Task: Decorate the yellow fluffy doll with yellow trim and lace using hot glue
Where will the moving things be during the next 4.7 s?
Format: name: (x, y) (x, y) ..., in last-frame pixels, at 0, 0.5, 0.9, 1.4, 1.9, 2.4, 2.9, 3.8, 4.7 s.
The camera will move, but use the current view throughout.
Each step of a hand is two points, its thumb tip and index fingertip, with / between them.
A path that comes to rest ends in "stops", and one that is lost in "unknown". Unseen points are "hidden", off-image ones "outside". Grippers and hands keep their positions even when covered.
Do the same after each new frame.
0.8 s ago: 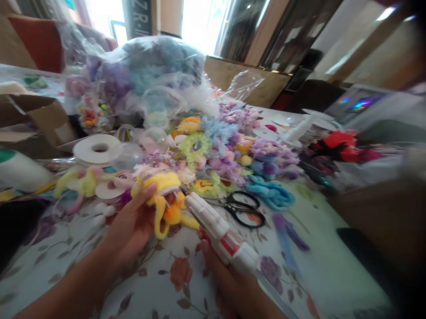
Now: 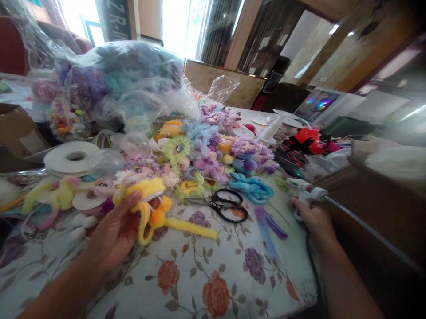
yellow fluffy doll: (140, 191) (138, 191) (137, 193) (139, 194) (145, 197) (147, 198) (147, 198) (153, 198) (153, 199)
white hot glue gun: (309, 194) hidden hidden hidden (280, 198) stops
yellow fuzzy trim strip: (172, 225) (173, 227) (160, 222) (163, 213) (169, 222) (173, 220) (174, 218) (178, 219) (180, 220)
right hand: (295, 193)/(298, 207) (212, 219)/(214, 216) (139, 214)/(158, 209) (164, 213)/(156, 207) (159, 214)/(156, 215) (161, 211)/(159, 215) (162, 209)/(164, 216) (164, 212)/(168, 218) (167, 212)/(169, 222)

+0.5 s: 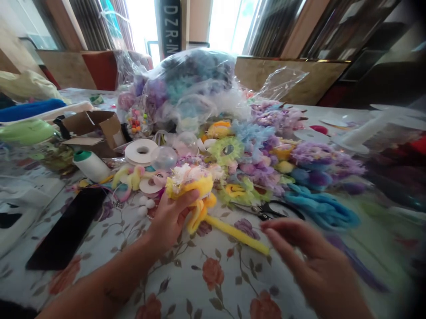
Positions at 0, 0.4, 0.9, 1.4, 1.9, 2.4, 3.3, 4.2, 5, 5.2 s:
yellow fluffy doll: (194, 187) (192, 188) (195, 190) (199, 194) (200, 195) (200, 195) (205, 196) stops
yellow fuzzy trim strip: (228, 229) (212, 221) (215, 212) (221, 223) (225, 222) (226, 220) (231, 223) (233, 224) (229, 219) (231, 227)
left hand: (199, 189)/(197, 182) (202, 189)/(197, 179) (204, 192)/(201, 182) (209, 196)/(206, 192) (208, 197)/(206, 193) (210, 198)/(208, 198) (209, 200)/(210, 194) (210, 202)/(208, 187) (209, 200)/(209, 184) (214, 201)/(215, 185)
right hand: (268, 234)/(270, 231) (193, 208)/(209, 207) (215, 213)/(207, 206) (211, 213)/(208, 213) (213, 211)/(210, 213) (214, 208)/(216, 216) (216, 212)/(220, 219) (219, 213)/(222, 223) (219, 211)/(225, 210) (224, 213)/(231, 196)

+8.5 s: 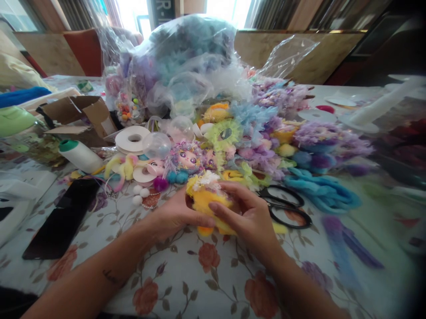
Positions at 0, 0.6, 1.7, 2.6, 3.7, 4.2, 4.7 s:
left hand: (220, 225)/(222, 194) (217, 220)/(219, 196) (218, 221)/(218, 194) (217, 216)/(218, 192) (209, 199)/(216, 190) (216, 220)/(218, 193) (218, 221)/(214, 186)

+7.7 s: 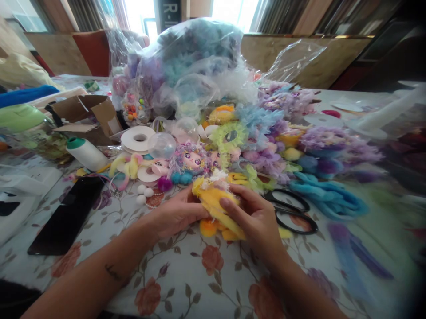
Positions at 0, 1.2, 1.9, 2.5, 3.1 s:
yellow fluffy doll: (214, 198) (215, 198) (217, 196) (229, 196) (218, 201)
yellow fuzzy trim strip: (230, 234) (231, 234) (232, 233) (240, 234) (234, 219)
left hand: (215, 212)/(222, 189) (220, 212)/(225, 191) (219, 208)/(225, 186) (221, 203)/(226, 186) (222, 206)/(224, 185)
right hand: (220, 198)/(222, 190) (222, 198)/(223, 190) (224, 199)/(224, 185) (235, 209)/(237, 181) (235, 211)/(222, 184)

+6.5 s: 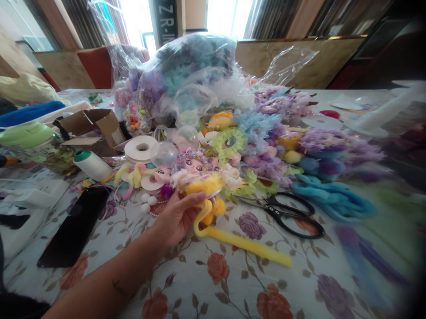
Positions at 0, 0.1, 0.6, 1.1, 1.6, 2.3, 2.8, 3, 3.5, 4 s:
yellow fluffy doll: (200, 187) (200, 187) (201, 187) (208, 193) (209, 194) (213, 194) (212, 195) (212, 196) (210, 197) (208, 196)
yellow fuzzy trim strip: (236, 241) (233, 239) (222, 233) (237, 224) (238, 220) (237, 219) (234, 218) (233, 218) (231, 221) (229, 219)
left hand: (207, 192)/(202, 189) (209, 193)/(206, 190) (211, 192)/(209, 189) (214, 199)/(214, 183) (217, 203)/(217, 184) (224, 214)/(224, 189) (222, 212)/(221, 190) (217, 205)/(222, 188) (222, 218)/(222, 196) (221, 217)/(219, 194)

